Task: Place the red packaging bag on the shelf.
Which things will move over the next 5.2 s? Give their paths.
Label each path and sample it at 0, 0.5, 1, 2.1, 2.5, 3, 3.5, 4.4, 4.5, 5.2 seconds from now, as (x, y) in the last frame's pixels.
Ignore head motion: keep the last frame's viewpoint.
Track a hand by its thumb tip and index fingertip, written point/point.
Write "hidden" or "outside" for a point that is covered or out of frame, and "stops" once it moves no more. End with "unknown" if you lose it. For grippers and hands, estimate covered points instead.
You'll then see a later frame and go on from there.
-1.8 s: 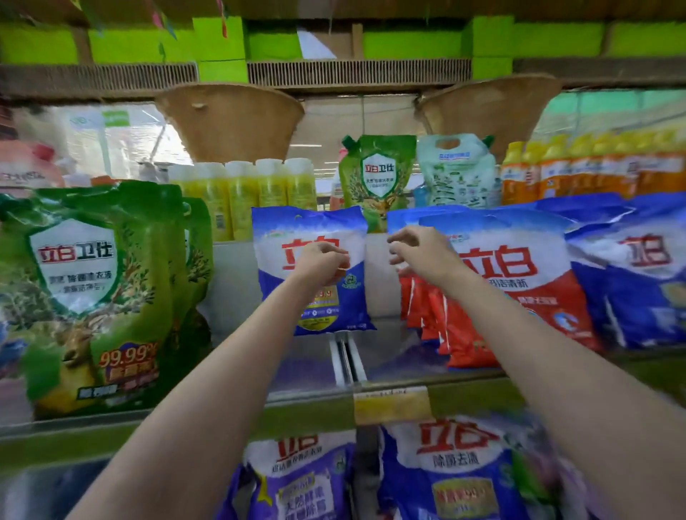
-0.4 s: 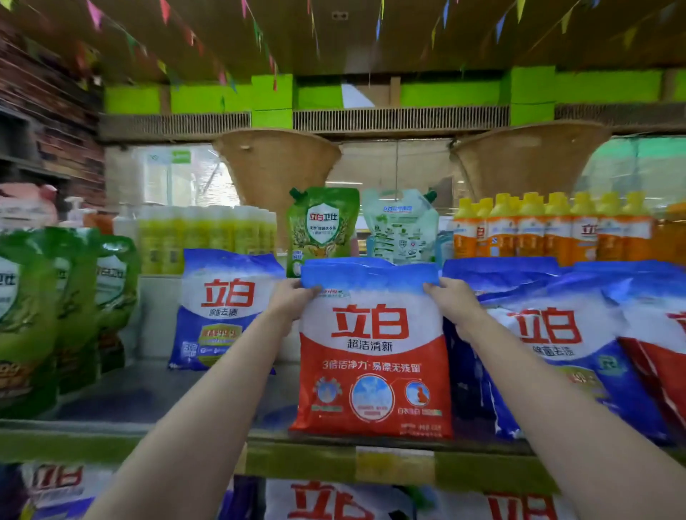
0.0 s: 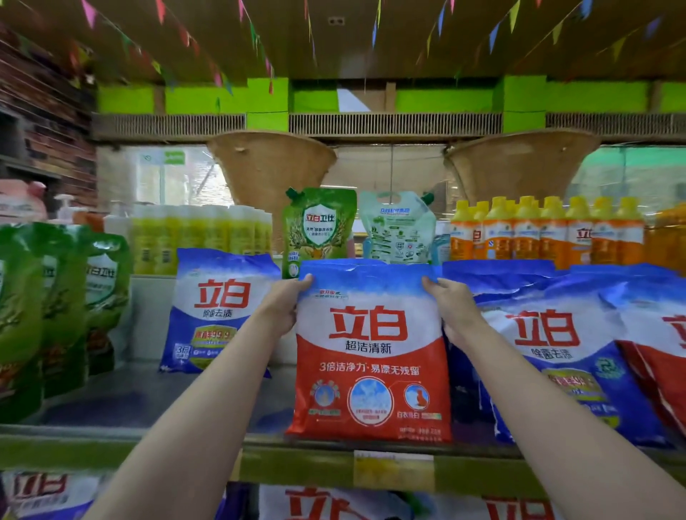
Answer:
bunch of red detergent bags: (370, 351) (375, 339) (375, 345) (373, 346) (375, 351) (375, 359) (375, 358) (374, 357) (374, 358) (374, 334)
left hand: (315, 276)/(320, 284) (318, 271)/(329, 281) (327, 268)/(303, 257) (328, 273)/(328, 274) (324, 286)/(328, 282) (318, 325)/(325, 327) (327, 301)/(323, 299) (326, 292)/(311, 291) (324, 291)/(313, 296) (324, 258)/(325, 268)
right hand: (420, 278)/(421, 293) (421, 258)/(415, 261) (424, 274)/(435, 267) (414, 274)/(410, 274) (418, 281)/(425, 292) (411, 319)/(417, 310) (409, 289)/(421, 289) (409, 274)/(407, 280) (406, 277)/(406, 283) (413, 247)/(413, 249)

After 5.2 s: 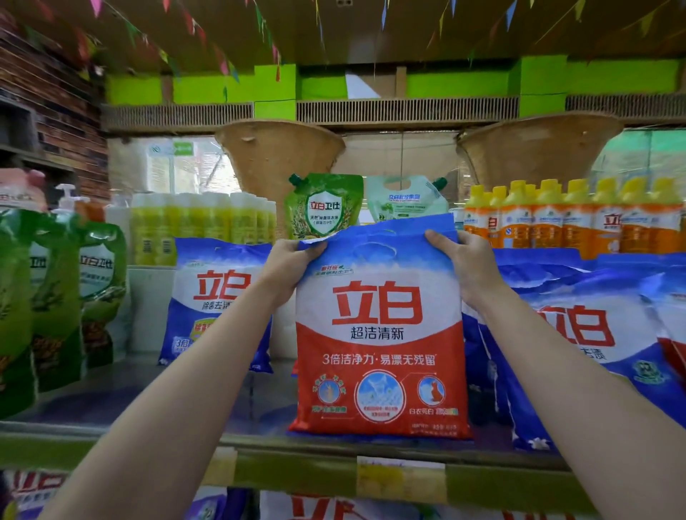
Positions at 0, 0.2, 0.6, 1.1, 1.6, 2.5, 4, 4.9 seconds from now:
bunch of red detergent bags: (379, 330) (380, 340) (380, 342) (381, 338) (376, 345) (377, 343) (377, 350) (377, 350)
left hand: (326, 247)/(328, 258) (332, 256)/(327, 257) (341, 268)/(326, 254) (341, 253)/(321, 250) (365, 225)/(352, 261) (351, 230)/(351, 236) (342, 249)/(370, 251) (371, 286)/(370, 246)
right hand: (423, 234)/(423, 237) (419, 252)/(420, 239) (413, 267)/(408, 243) (419, 252)/(444, 255) (401, 270)/(398, 273) (386, 261)/(390, 257) (387, 281)/(390, 286) (403, 267)/(431, 267)

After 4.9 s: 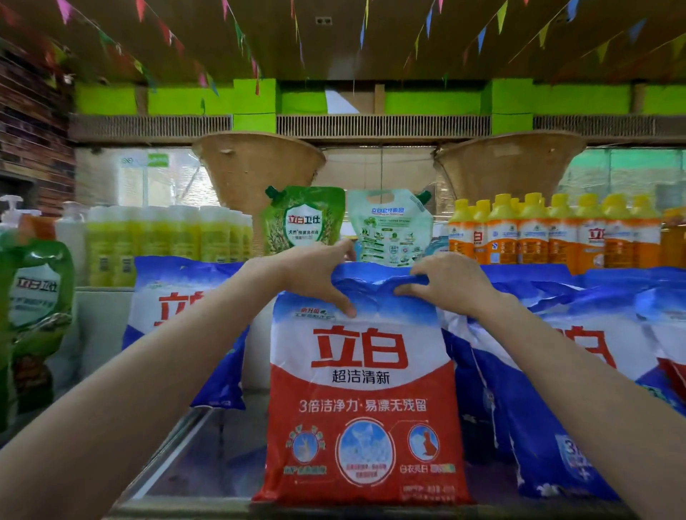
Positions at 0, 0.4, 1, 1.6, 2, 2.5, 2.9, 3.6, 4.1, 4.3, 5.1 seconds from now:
bunch of red detergent bags: (362, 382) (362, 386) (359, 387) (362, 388) (364, 386) (360, 388) (358, 360) (325, 364) (320, 373) stops
left hand: (355, 309)/(353, 264) (348, 300)/(347, 292) (318, 292)/(309, 271) (359, 286)/(314, 301) (313, 297)/(302, 289) (319, 312)/(303, 292) (306, 256)/(295, 272) (286, 268)/(281, 284) (278, 266)/(275, 234) (341, 302)/(337, 288) (398, 315)/(387, 291)
right hand: (390, 287)/(419, 286) (352, 332)/(358, 304) (354, 323)/(352, 317) (350, 311)/(364, 303) (382, 308)/(371, 298) (382, 310)/(370, 271) (386, 270)/(394, 271) (366, 283)/(371, 279) (405, 267)/(414, 251) (394, 308)/(404, 302) (457, 340)/(436, 332)

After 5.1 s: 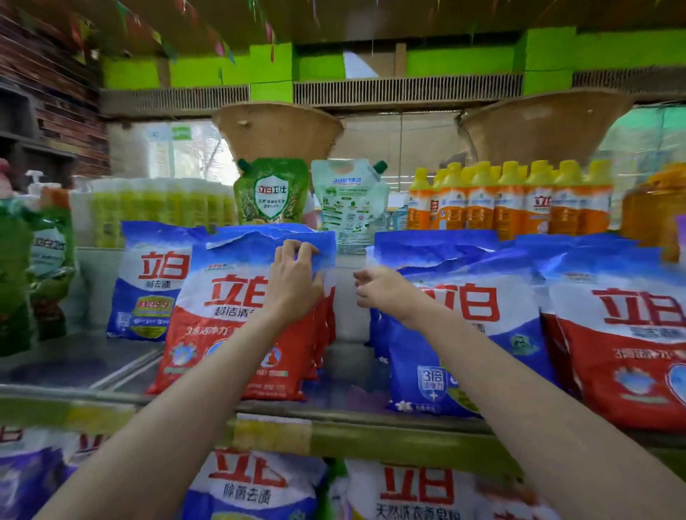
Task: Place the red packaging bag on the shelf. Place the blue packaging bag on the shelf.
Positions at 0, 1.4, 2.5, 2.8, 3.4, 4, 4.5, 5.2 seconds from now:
bunch of blue detergent bags: (466, 332) (466, 332) (467, 330) (469, 331) (471, 338) (464, 339) (445, 325) (441, 334)
left hand: (317, 270)/(312, 251) (201, 259)/(184, 267) (414, 268)/(396, 282) (426, 257)/(405, 253) (431, 304)/(404, 304) (406, 259)/(400, 262) (403, 236)/(398, 242) (393, 248)/(391, 250)
right hand: (363, 293)/(353, 287) (315, 264)/(321, 274) (453, 246)/(454, 253) (453, 251)/(458, 231) (456, 316)/(465, 322) (446, 266)/(455, 247) (465, 259)/(465, 248) (481, 247)/(484, 253)

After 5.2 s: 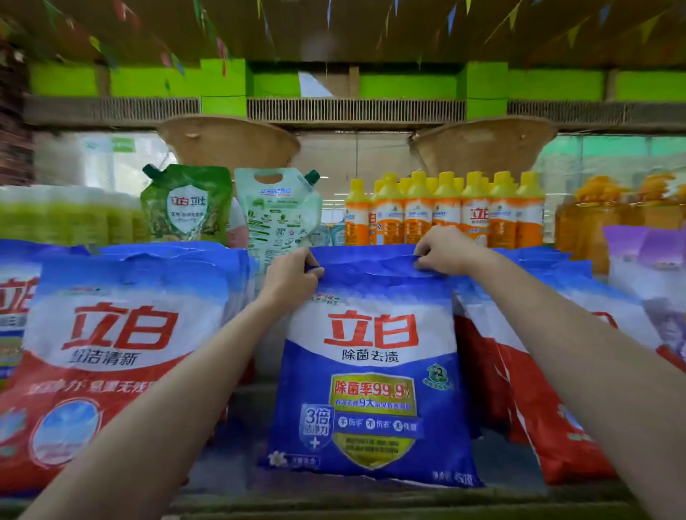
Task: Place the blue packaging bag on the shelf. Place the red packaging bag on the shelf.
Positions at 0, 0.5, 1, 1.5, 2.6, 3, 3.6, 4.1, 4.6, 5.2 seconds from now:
bunch of blue detergent bags: (372, 367) (373, 348) (388, 337) (391, 342) (320, 345) (329, 352) (322, 357) stops
second bunch of red detergent bags: (573, 367) (573, 367) (573, 367) (573, 367) (573, 367) (573, 367) (573, 367) (591, 361) (579, 361) (557, 363)
left hand: (318, 266)/(316, 269) (315, 248)/(313, 252) (334, 258)/(289, 253) (325, 285)/(320, 278) (279, 257)/(271, 261) (270, 271)/(246, 244) (397, 289)/(398, 279) (514, 318)/(504, 336) (498, 286)/(480, 286) (477, 290)/(441, 283)
right hand: (415, 263)/(418, 269) (407, 291)/(420, 272) (409, 269)/(426, 255) (407, 270)/(420, 261) (369, 264)/(372, 253) (367, 261)/(382, 268) (416, 284)/(423, 271) (610, 309)/(615, 296) (584, 287)/(598, 283) (572, 285)/(593, 266)

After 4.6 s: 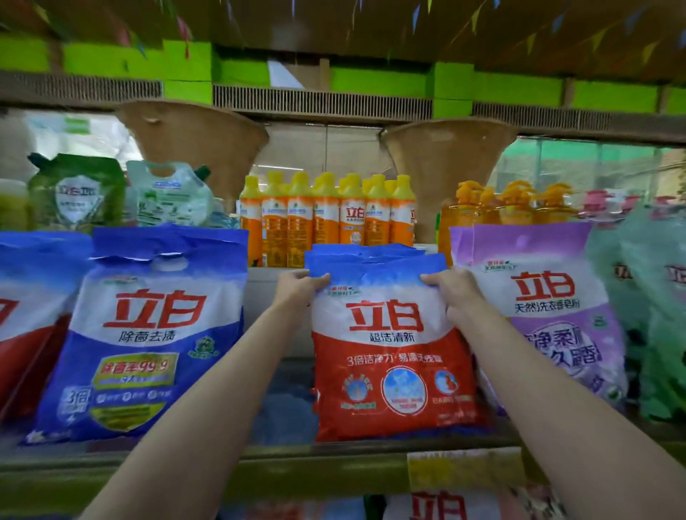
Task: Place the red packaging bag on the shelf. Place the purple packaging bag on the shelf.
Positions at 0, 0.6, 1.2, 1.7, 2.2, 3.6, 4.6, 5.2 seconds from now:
second bunch of red detergent bags: (390, 343) (383, 346) (373, 337) (374, 340) (380, 350) (347, 310) (324, 334) (324, 334)
left hand: (334, 278)/(326, 278) (324, 281)/(300, 275) (328, 268)/(321, 269) (318, 275)/(318, 275) (330, 285)/(325, 285) (298, 226)/(290, 226) (372, 299)/(371, 283) (505, 334)/(469, 304)
right hand: (413, 280)/(423, 277) (413, 278)/(435, 262) (411, 288)/(418, 272) (401, 259)/(424, 276) (412, 265)/(429, 263) (405, 223)/(409, 233) (397, 287)/(409, 266) (584, 316)/(584, 295)

